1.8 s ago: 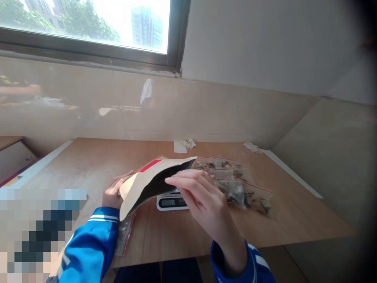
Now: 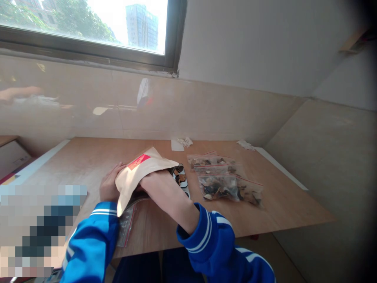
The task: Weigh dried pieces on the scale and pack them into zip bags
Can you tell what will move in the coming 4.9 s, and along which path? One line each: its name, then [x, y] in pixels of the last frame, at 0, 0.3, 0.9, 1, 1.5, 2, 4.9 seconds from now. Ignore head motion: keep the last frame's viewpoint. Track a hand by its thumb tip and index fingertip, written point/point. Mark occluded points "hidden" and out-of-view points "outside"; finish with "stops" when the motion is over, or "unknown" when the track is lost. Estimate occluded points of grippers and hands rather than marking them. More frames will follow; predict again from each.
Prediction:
brown kraft paper pouch: [140, 171] [141, 171] [143, 163] [141, 157] [132, 154] [127, 151] [130, 150]
thin dark dried piece: hidden hidden [162, 157] [178, 155] [182, 179] [181, 178] hidden
left hand: [126, 178]/[125, 167] [126, 179]/[126, 169] [123, 177]/[122, 172] [124, 176]/[121, 176] [127, 174]/[115, 172] [126, 174]/[111, 168] unknown

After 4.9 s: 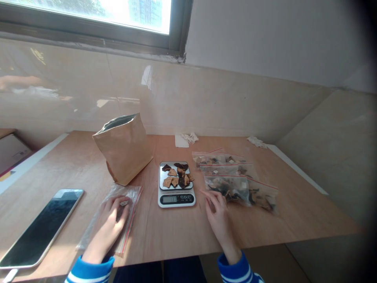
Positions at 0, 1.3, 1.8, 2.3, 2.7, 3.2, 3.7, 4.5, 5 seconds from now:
clear zip bag with red seal: [115, 218] [120, 216] [147, 212] [147, 216] [145, 203] [142, 178] [148, 180] [147, 182] [144, 184]
right hand: [208, 200]/[200, 192] [200, 211]/[192, 205] [156, 200]/[157, 207] [148, 204]/[144, 206] [142, 205]/[143, 209] [184, 180]/[185, 174] [181, 181]/[182, 171] [183, 173]/[181, 166] [150, 176]/[153, 155]

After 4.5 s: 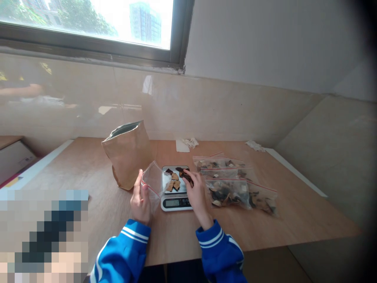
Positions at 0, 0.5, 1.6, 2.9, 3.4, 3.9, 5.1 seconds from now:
clear zip bag with red seal: [152, 185] [149, 187] [149, 185] [146, 185] [146, 186] hidden [140, 188]
bunch of dried brown pieces: [176, 180] [176, 180] [175, 180] [172, 179] [170, 178] [174, 169] [141, 193]
left hand: [145, 184]/[139, 172] [140, 184]/[136, 173] [137, 182]/[136, 174] [128, 185]/[129, 176] [129, 185]/[131, 177] unknown
right hand: [185, 176]/[183, 170] [154, 179]/[157, 159] [183, 170]/[181, 169] [167, 183]/[170, 169] [165, 180]/[169, 174] [169, 169]/[171, 168] [149, 174]/[145, 170]

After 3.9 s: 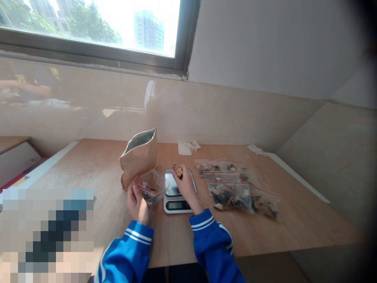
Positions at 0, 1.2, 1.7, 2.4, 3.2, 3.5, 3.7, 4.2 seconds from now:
clear zip bag with red seal: hidden [145, 189] [155, 198] [176, 217] [186, 218] [183, 220] [182, 222] [180, 223]
bunch of dried brown pieces: [178, 171] [144, 194] [157, 211] [182, 239] [193, 242] [192, 251] [192, 256] [193, 261]
right hand: [172, 171]/[174, 170] [153, 175]/[150, 171] [165, 197]/[160, 193] [207, 199]/[194, 191] [213, 203]/[204, 205] [209, 210]/[199, 205] [211, 210]/[199, 204] [209, 207]/[200, 202]

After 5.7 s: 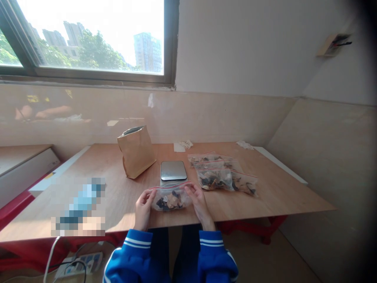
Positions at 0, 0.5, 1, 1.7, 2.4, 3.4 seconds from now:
right hand: [187, 187]/[184, 186] [184, 188]/[181, 188] [184, 188]/[181, 189] [178, 191]/[176, 189] [181, 191]/[179, 190] [173, 193]/[170, 191]

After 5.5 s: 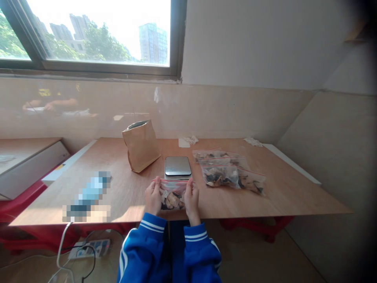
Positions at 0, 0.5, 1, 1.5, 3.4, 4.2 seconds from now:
clear zip bag with red seal: [173, 195] [177, 196] [207, 184] [233, 175] [222, 184] [222, 184]
bunch of dried brown pieces: [172, 200] [176, 201] [206, 190] [233, 180] [219, 188] [219, 188]
left hand: [160, 177]/[165, 186] [157, 176]/[171, 184] [171, 185]/[183, 192] [165, 184]/[174, 191] [142, 160]/[138, 154] [138, 183]/[133, 177]

